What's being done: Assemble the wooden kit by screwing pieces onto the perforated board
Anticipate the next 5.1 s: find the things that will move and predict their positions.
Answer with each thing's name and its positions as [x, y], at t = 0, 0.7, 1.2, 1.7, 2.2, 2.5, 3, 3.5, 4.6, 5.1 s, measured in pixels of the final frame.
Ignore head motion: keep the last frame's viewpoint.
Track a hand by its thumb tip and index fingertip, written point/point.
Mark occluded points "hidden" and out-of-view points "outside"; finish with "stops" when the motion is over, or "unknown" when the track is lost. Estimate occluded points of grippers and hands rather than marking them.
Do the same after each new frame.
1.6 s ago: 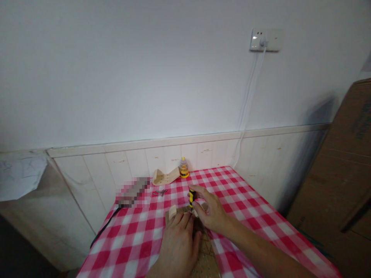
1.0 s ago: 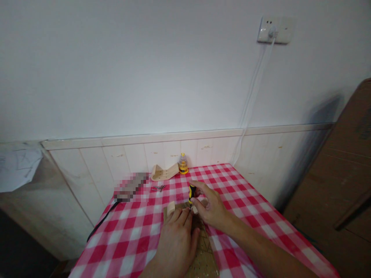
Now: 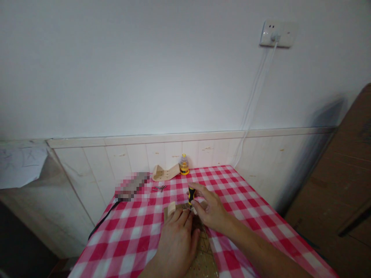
left hand: [195, 227]/[197, 212] [194, 226]/[196, 213] [193, 227]/[195, 211] [194, 231]/[193, 214] [194, 227]/[198, 212] [198, 237]/[198, 211] [199, 240]/[195, 214] stops

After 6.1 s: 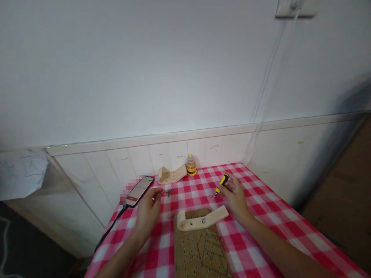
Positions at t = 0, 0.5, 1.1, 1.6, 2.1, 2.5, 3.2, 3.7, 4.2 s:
yellow and black screwdriver: [221, 185] [217, 188] [214, 191] [207, 195] [205, 198] stops
small metal screw: hidden hidden hidden [176, 204] [178, 206] [165, 195] hidden hidden hidden
left hand: [158, 192]/[163, 190] [160, 198]/[164, 190] [160, 197]/[164, 195] [179, 203]/[176, 202] [175, 203]/[178, 204] [162, 200]/[167, 198] [158, 196]/[163, 190] [160, 199]/[168, 199] [156, 194]/[161, 203]
right hand: [218, 184]/[223, 173] [214, 187]/[218, 175] [212, 192]/[211, 177] [209, 201]/[205, 196] [212, 183]/[209, 183] [207, 182]/[204, 183] [165, 200]/[165, 194] [168, 201]/[168, 195] [163, 203]/[165, 198]

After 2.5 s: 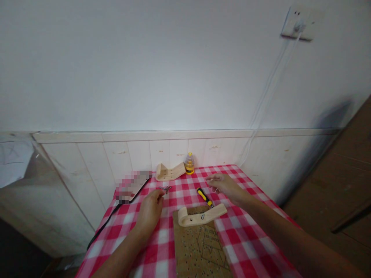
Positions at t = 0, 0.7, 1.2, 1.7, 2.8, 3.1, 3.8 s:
narrow curved wooden piece: [201, 219] [201, 219] [201, 219] [201, 219] [197, 220] [202, 217] [192, 232]
brown perforated board: [200, 247] [200, 247] [200, 247] [200, 247] [200, 241] [198, 237] [176, 235]
left hand: [161, 196]/[166, 195] [159, 192]/[163, 187] [164, 195]/[170, 196] [160, 190]/[163, 199] [187, 237]/[184, 209] [186, 223]/[184, 202] [185, 208]/[187, 204]
right hand: [207, 181]/[205, 182] [163, 197]/[164, 191] [167, 198]/[167, 193] [162, 200]/[163, 195] [205, 203]/[207, 209] [209, 201]/[213, 206] [205, 212]/[209, 221]

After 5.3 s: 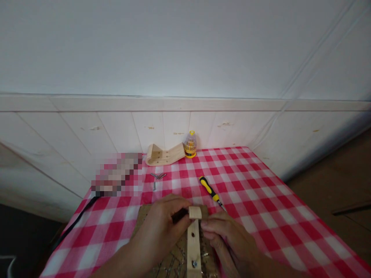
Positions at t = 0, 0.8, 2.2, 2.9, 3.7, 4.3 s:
narrow curved wooden piece: [194, 247] [194, 238] [195, 248] [194, 254] stops
small metal screw: hidden [198, 228] [204, 222] [203, 220] [195, 233] [195, 233]
left hand: [190, 214]/[199, 213] [192, 213]/[200, 212] [192, 212]/[195, 216] [193, 213]/[196, 220] [191, 215]/[193, 221] [191, 214]/[194, 222]
right hand: [210, 230]/[201, 228] [206, 227]/[201, 226] [210, 220]/[211, 229] [209, 221]/[210, 229] [200, 228]/[197, 238] [201, 228]/[199, 237]

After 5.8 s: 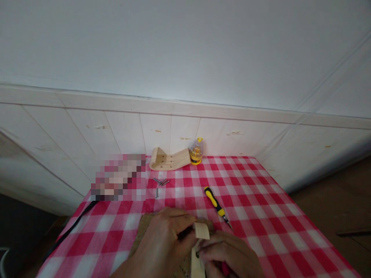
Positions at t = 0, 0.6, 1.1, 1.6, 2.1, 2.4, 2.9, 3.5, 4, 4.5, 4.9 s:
narrow curved wooden piece: [197, 259] [197, 261] [197, 263] [196, 264] [197, 264] [197, 268] outside outside stops
small metal screw: [198, 253] [198, 254] [198, 254] [197, 254] [198, 254] [198, 255] [198, 257] [200, 261] stops
left hand: [194, 229]/[202, 236] [194, 229]/[201, 235] [194, 230]/[201, 236] [191, 229]/[200, 235] [195, 229]/[204, 233] [192, 228]/[199, 236] [195, 230]/[201, 233] [184, 246]/[190, 245] [196, 260]/[207, 260] [200, 255]/[202, 265] [198, 254]/[202, 272]
right hand: [210, 249]/[201, 260] [210, 252]/[199, 262] [211, 252]/[200, 263] [213, 251]/[202, 263] [213, 250]/[203, 264] [210, 251]/[203, 267] [208, 257]/[203, 273] [209, 259]/[205, 273] [209, 255]/[206, 253] [212, 261]/[203, 274] [229, 237]/[223, 246]

